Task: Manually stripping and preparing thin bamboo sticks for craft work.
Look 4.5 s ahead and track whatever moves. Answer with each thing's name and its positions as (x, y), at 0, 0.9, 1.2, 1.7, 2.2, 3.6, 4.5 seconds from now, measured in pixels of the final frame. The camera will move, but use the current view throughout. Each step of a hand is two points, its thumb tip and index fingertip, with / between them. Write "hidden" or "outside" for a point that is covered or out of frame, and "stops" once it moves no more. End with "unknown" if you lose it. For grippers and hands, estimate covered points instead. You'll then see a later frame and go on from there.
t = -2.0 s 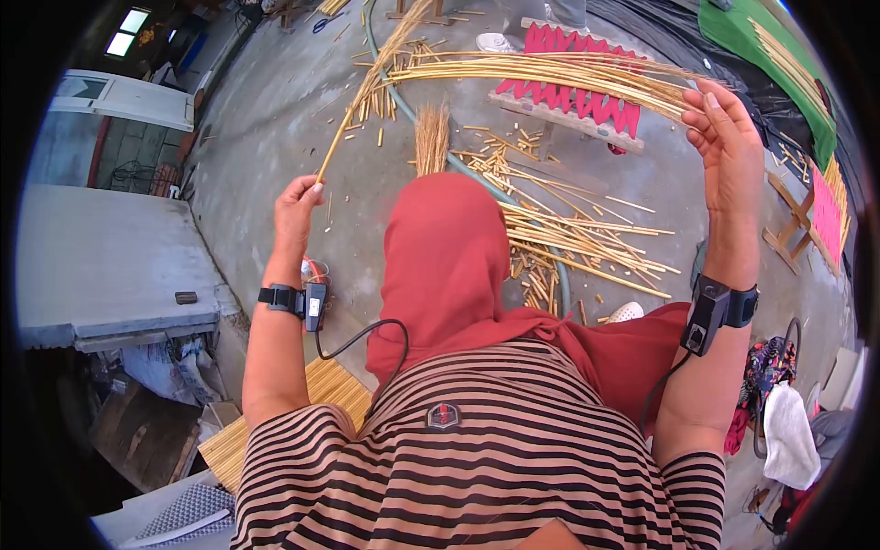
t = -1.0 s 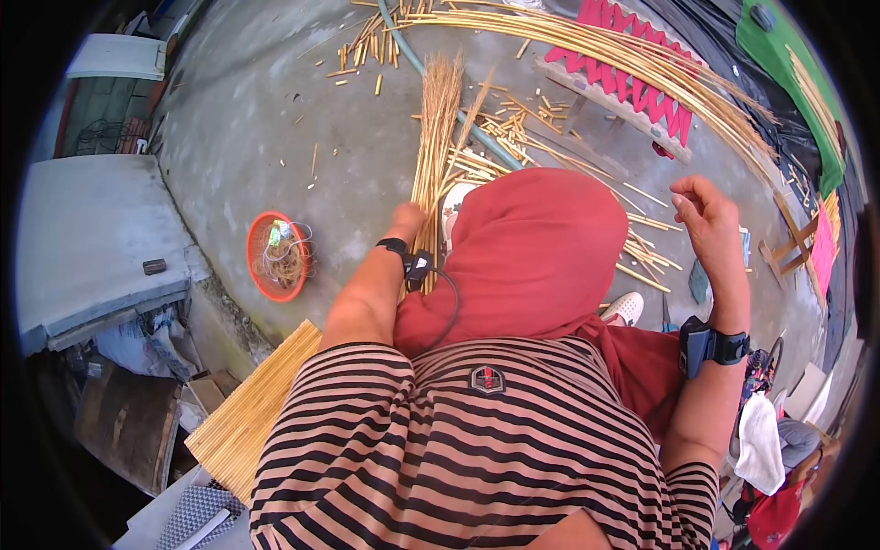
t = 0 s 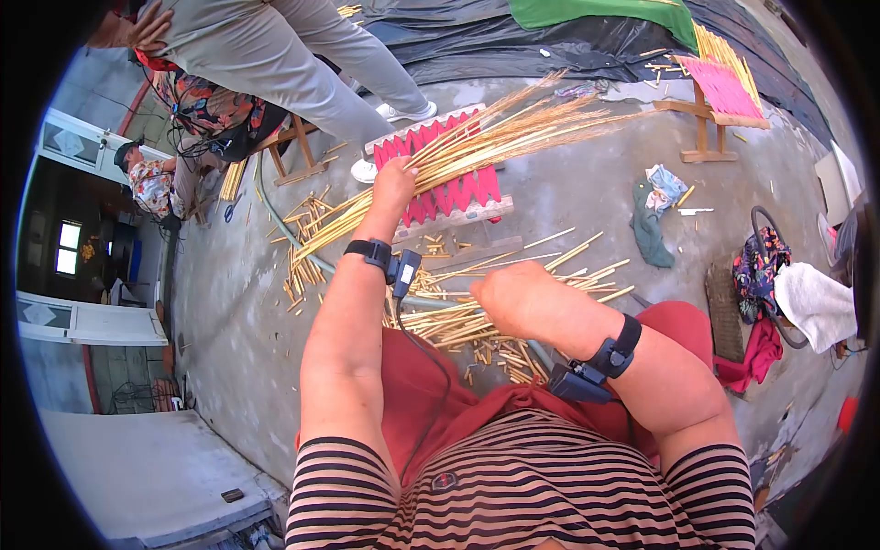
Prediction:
thin stalk with feathery tip: hidden (407, 142) (411, 163) (423, 233) (414, 237) (444, 235) (439, 228)
left hand: (414, 168)/(409, 157) (421, 138)/(424, 128) (438, 154)/(449, 137) (424, 236)/(429, 226) (411, 239)/(418, 232) (440, 232)/(445, 231) (440, 232)/(444, 227)
right hand: (498, 310)/(494, 299) (503, 325)/(499, 316) (495, 247)/(500, 229) (460, 195)/(457, 202) (436, 218)/(434, 219) (465, 187)/(471, 198) (449, 218)/(453, 219)

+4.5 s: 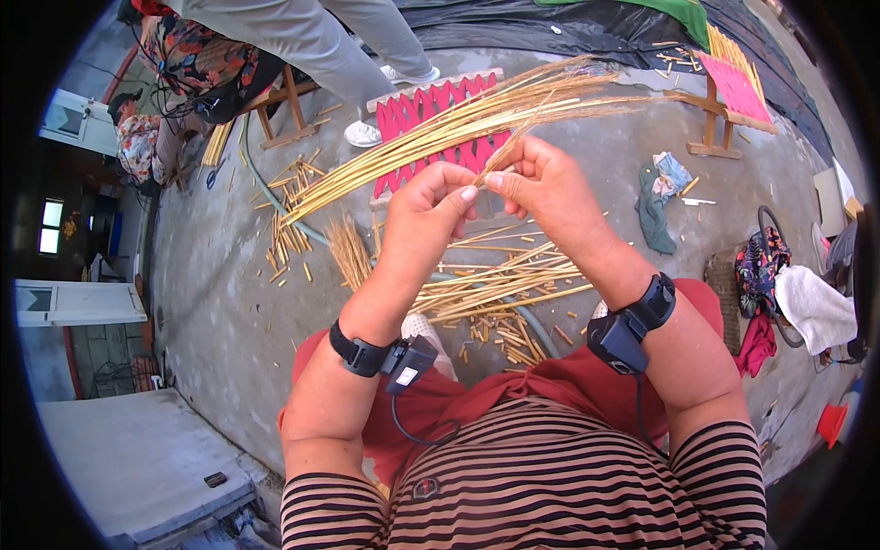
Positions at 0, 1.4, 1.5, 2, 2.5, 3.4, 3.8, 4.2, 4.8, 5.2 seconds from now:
thin stalk with feathery tip: (474, 186) (476, 184) (478, 183) (482, 189) (476, 186) (477, 201) (466, 207) (458, 212) (450, 211) (449, 210)
left hand: (475, 190)/(477, 186) (472, 184)/(484, 190) (475, 186)/(484, 190) (481, 193)/(483, 193) (470, 183)/(479, 193) (467, 195)/(475, 199) (462, 191)/(466, 199) (451, 197)/(465, 203) (454, 216)/(457, 208) (453, 218)/(452, 209)
right hand: (490, 173)/(493, 176) (503, 182)/(505, 184) (502, 179)/(505, 180) (498, 186)/(497, 184) (500, 186)/(500, 187) (530, 136)/(527, 147) (526, 136)/(525, 149) (548, 121)/(538, 128) (499, 168)/(494, 181) (502, 173)/(495, 181)

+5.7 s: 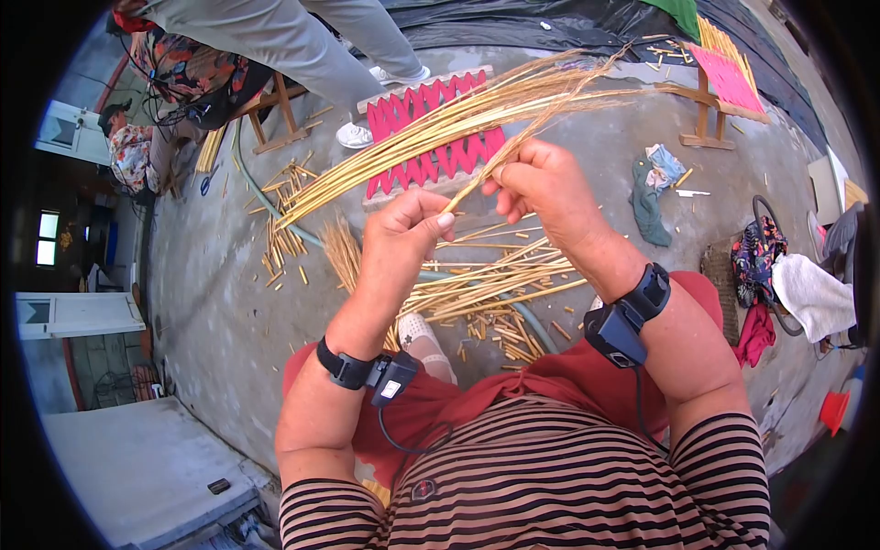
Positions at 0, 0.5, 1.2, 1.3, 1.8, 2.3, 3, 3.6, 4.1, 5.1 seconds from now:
thin stalk with feathery tip: (448, 209) (447, 204) (449, 210) (448, 211) (381, 240) (244, 295) (361, 315) hidden hidden hidden
left hand: (449, 215)/(451, 209) (445, 212)/(456, 211) (443, 210)/(460, 219) (442, 210)/(459, 220) (374, 242)/(390, 250) (244, 295)/(249, 284) (360, 321)/(361, 312) (383, 323)/(383, 327) (351, 298)/(352, 298) (459, 145)/(455, 146)
right hand: (500, 171)/(492, 176) (523, 151)/(508, 140) (502, 160)/(497, 168) (502, 160)/(497, 168) (492, 162)/(476, 160) (511, 130)/(497, 136) (474, 260)/(476, 261) (474, 259)/(479, 255) (482, 266)/(486, 261) (510, 291)/(499, 285)

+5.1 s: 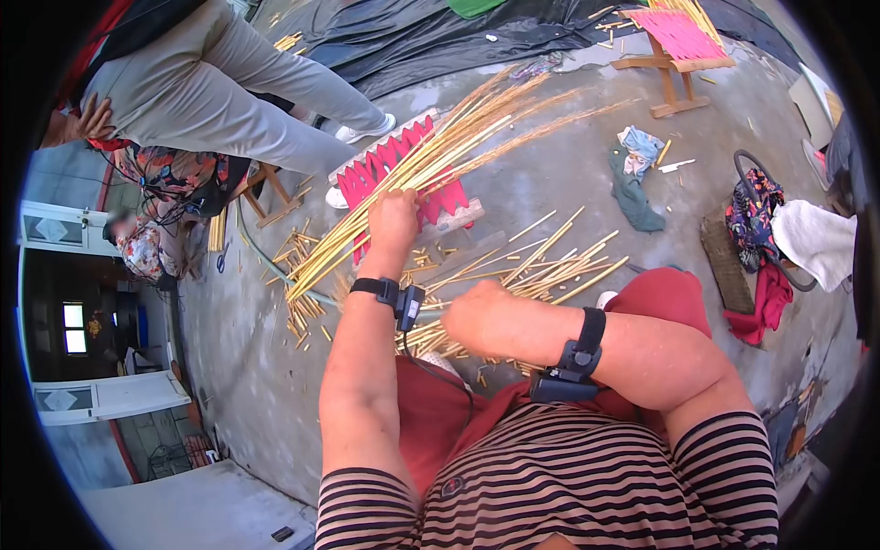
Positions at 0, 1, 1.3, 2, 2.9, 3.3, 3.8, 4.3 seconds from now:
thin stalk with bushy feathery tip: (410, 197) (370, 265) (365, 267) (360, 263) (383, 263) (371, 263) (367, 265) (396, 266)
left hand: (416, 202)/(413, 204) (370, 272)/(381, 268) (364, 270)/(375, 266) (363, 268)/(364, 257) (382, 267)/(388, 263) (372, 265)/(380, 268) (369, 268)/(375, 271) (399, 272)/(397, 268)
right hand: (475, 334)/(467, 329) (380, 247)/(385, 256) (381, 253)/(386, 260) (409, 205)/(413, 214) (401, 267)/(401, 263) (404, 266)/(399, 262) (414, 215)/(411, 210) (395, 263)/(409, 261)

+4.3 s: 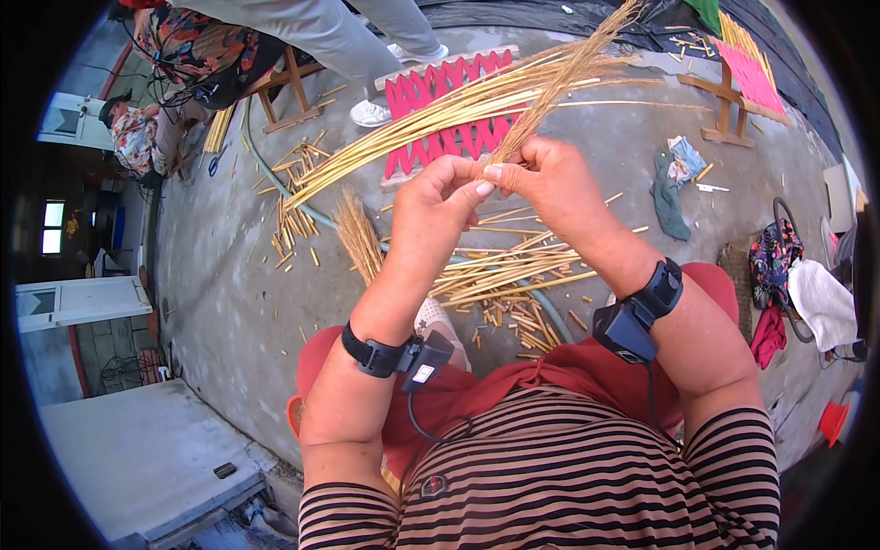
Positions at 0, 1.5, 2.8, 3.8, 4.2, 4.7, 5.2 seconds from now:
thin stalk with bushy feathery tip: (485, 176) (462, 159) (474, 176) (445, 171) (468, 174) (473, 181) (478, 180)
left hand: (488, 183)/(485, 179) (464, 165)/(464, 163) (481, 180)/(479, 185) (454, 175)/(453, 180) (476, 182)/(478, 182) (480, 186)/(479, 187) (485, 183)/(482, 186)
right hand: (490, 170)/(500, 175) (537, 115)/(537, 124) (499, 173)/(496, 176) (482, 170)/(475, 168) (499, 169)/(497, 169) (503, 157)/(498, 155) (522, 148)/(512, 149)

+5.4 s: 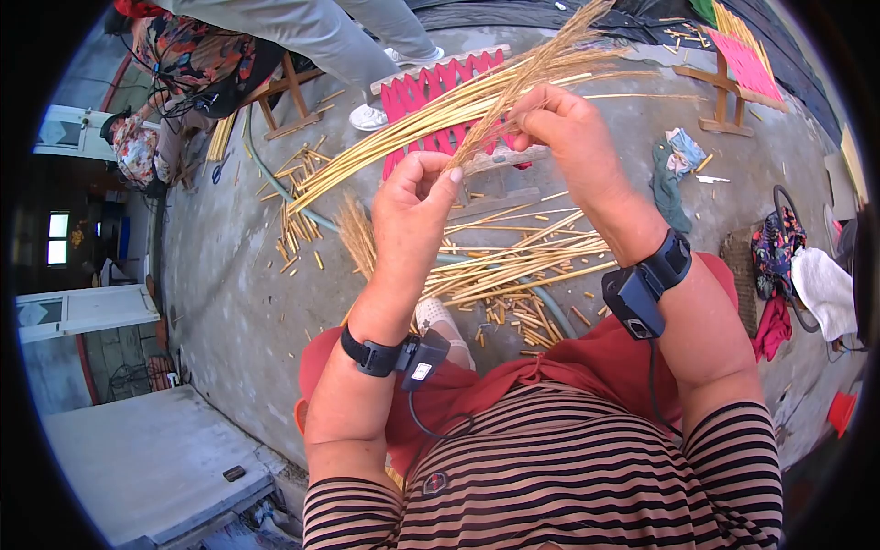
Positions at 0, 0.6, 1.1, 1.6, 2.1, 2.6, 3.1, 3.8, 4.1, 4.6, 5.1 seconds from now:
thin stalk with bushy feathery tip: (451, 168) (451, 165) (468, 179) (467, 178) (453, 162) (457, 149) (484, 152) (479, 180) (470, 184) (461, 174) (478, 180)
left hand: (458, 172)/(456, 168) (451, 172)/(454, 145) (476, 180)/(473, 164) (467, 181)/(469, 178) (456, 162)/(456, 166) (458, 154)/(455, 155) (487, 153)/(482, 156) (477, 178)/(482, 175) (477, 179)/(478, 173) (469, 169)/(472, 173) (482, 175)/(484, 175)
right hand: (523, 118)/(515, 121) (467, 169)/(468, 162) (485, 168)/(481, 165) (483, 171)/(491, 177) (489, 145)/(491, 151) (486, 147)/(482, 130) (512, 137)/(506, 135) (505, 133)/(509, 141) (486, 171)/(496, 179) (493, 161)/(501, 166) (517, 121)/(519, 121)

